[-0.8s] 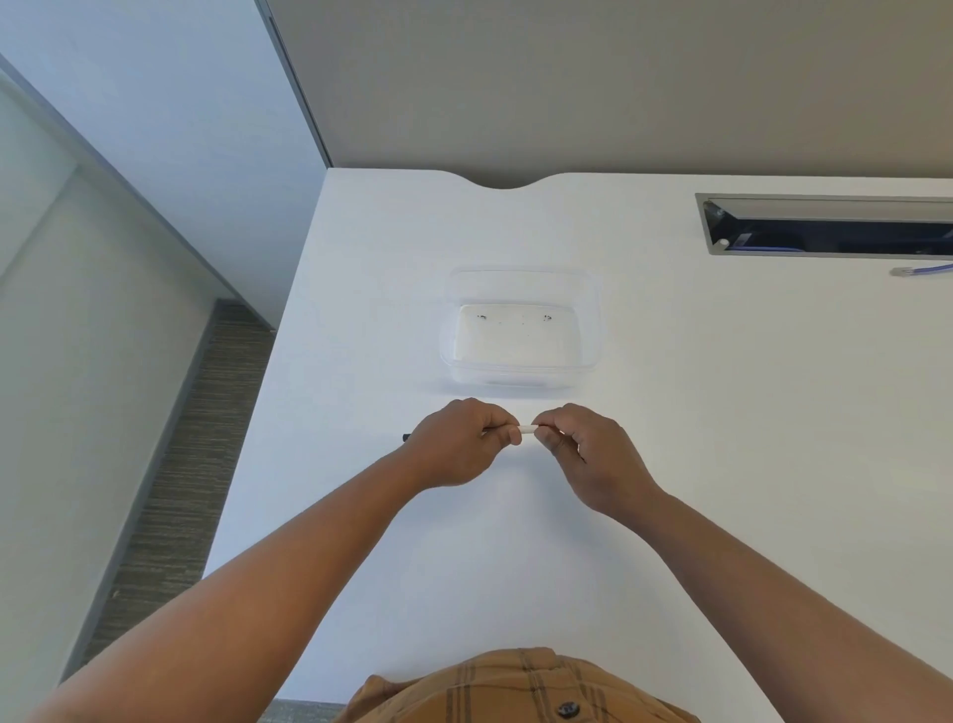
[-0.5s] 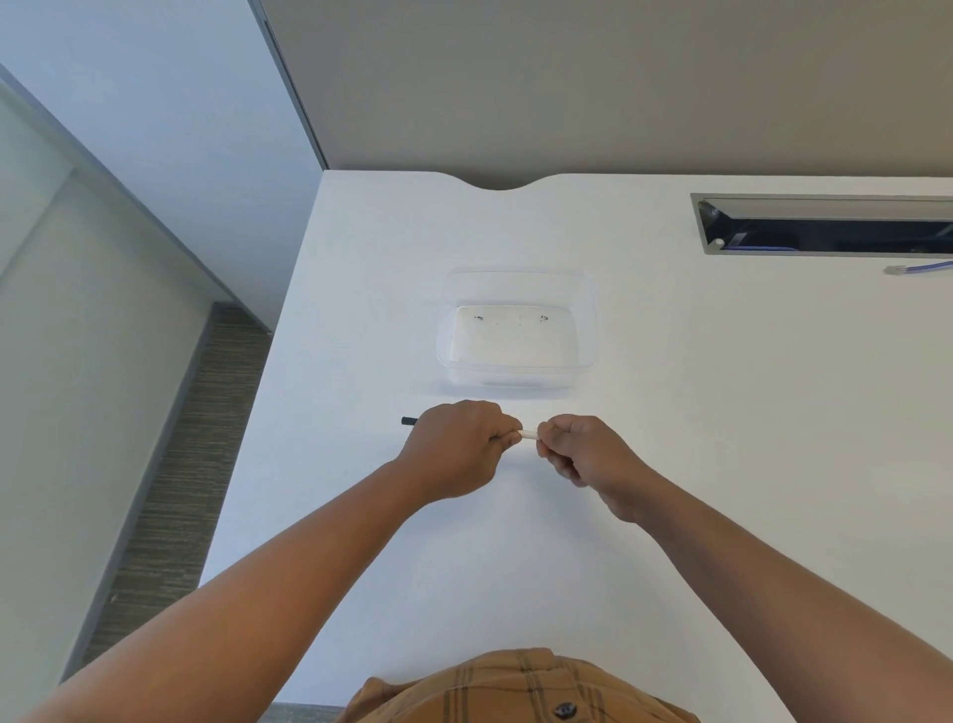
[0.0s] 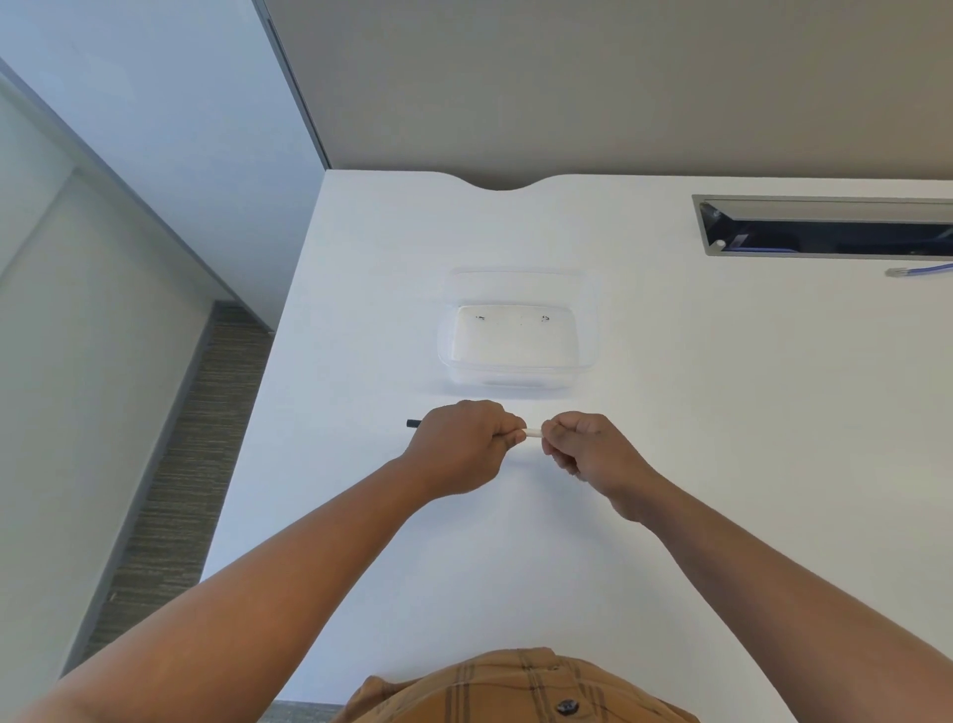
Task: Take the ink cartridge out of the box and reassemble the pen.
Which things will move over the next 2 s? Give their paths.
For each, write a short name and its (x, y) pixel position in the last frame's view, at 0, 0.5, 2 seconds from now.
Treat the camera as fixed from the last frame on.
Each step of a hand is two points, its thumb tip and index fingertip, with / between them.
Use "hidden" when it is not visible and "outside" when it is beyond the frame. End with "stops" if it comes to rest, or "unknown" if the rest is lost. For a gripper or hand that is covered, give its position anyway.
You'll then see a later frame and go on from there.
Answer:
left hand: (517, 427)/(498, 450) (516, 435)/(520, 433) (453, 431)/(468, 427)
right hand: (546, 428)/(551, 456) (545, 438)/(541, 452) (573, 438)/(564, 430)

